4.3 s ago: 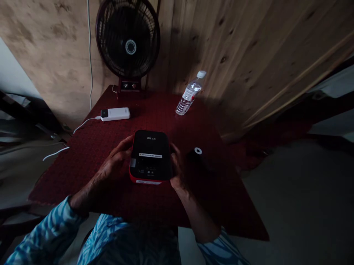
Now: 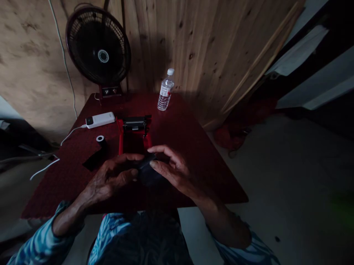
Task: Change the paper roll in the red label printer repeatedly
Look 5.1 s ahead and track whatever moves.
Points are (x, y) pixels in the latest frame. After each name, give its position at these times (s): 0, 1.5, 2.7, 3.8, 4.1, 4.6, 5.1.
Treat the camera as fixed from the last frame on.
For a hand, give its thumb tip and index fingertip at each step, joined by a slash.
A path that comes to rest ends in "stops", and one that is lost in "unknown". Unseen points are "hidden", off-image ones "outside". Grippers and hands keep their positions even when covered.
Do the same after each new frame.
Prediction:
black paper roll with white core: (148, 169) (140, 185) hidden hidden hidden hidden hidden
left hand: (139, 169)/(144, 160) (132, 187)/(137, 172) (140, 144)/(143, 146) (131, 169)/(135, 170) (131, 169)/(135, 170) (131, 173)/(138, 171) (132, 176)/(140, 172)
right hand: (151, 162)/(147, 153) (143, 195)/(145, 199) (178, 185)/(166, 180) (147, 171)/(140, 163) (145, 166)/(140, 168) (161, 167)/(156, 167) (153, 113)/(148, 108)

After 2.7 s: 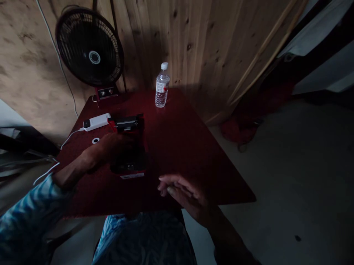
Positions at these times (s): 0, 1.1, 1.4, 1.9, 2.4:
left hand: (132, 145)/(136, 147) (122, 171)/(127, 172) (123, 172)/(127, 172) (123, 175)/(130, 173) (123, 178)/(131, 174)
right hand: (168, 187)/(158, 181) (138, 172)/(131, 165) (136, 167)/(131, 170) (152, 168)/(146, 169) (142, 112)/(139, 107)

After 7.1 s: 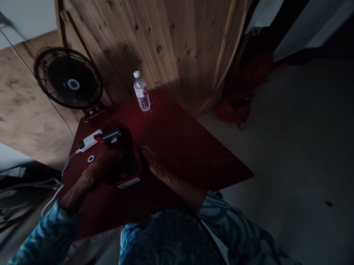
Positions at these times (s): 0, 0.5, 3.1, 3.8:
black paper roll with white core: hidden (121, 152) (171, 137) (168, 138)
left hand: (124, 156)/(129, 151) (120, 154)/(124, 152) (118, 152)/(119, 150) (116, 183)/(123, 177)
right hand: (142, 150)/(137, 149) (142, 150)/(137, 149) (172, 138)/(169, 128) (179, 125)/(179, 119)

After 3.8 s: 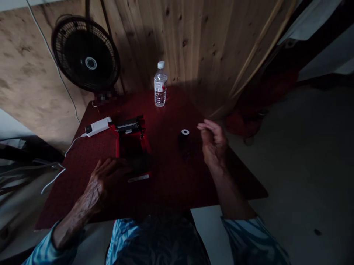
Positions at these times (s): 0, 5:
black paper roll with white core: (184, 138) (179, 144)
right hand: (201, 127)/(200, 120) (182, 140)/(177, 126)

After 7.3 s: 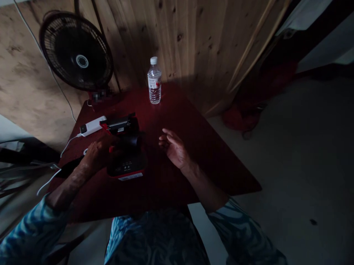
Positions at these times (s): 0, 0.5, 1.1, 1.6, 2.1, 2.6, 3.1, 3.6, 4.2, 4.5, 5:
left hand: (118, 149)/(119, 145) (119, 148)/(121, 148) (123, 151)/(126, 149) (125, 158)/(124, 161) (123, 181)/(131, 174) (123, 185)/(130, 175) (125, 187)/(126, 169) (119, 181)/(115, 156) (112, 161)/(112, 145) stops
right hand: (166, 135)/(164, 130) (165, 138)/(163, 133) (164, 140)/(161, 135) (163, 141)/(161, 135) (156, 127)/(154, 124) (135, 113)/(129, 115) (146, 152)/(138, 153) (146, 154)/(138, 154) (157, 144)/(150, 141) (156, 144)/(147, 142) (152, 144)/(145, 144)

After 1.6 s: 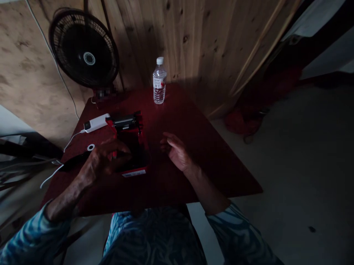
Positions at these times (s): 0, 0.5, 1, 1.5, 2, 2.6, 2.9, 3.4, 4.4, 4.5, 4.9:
left hand: (129, 155)/(128, 157) (125, 177)/(133, 171) (125, 181)/(133, 171) (127, 182)/(129, 165) (122, 177)/(118, 153) (115, 157)/(115, 142) stops
right hand: (166, 139)/(164, 134) (160, 126)/(158, 123) (140, 110)/(134, 113) (149, 149)/(141, 151) (150, 152)/(141, 152) (160, 143)/(153, 139) (158, 143)/(150, 140) (155, 142)/(148, 142) stops

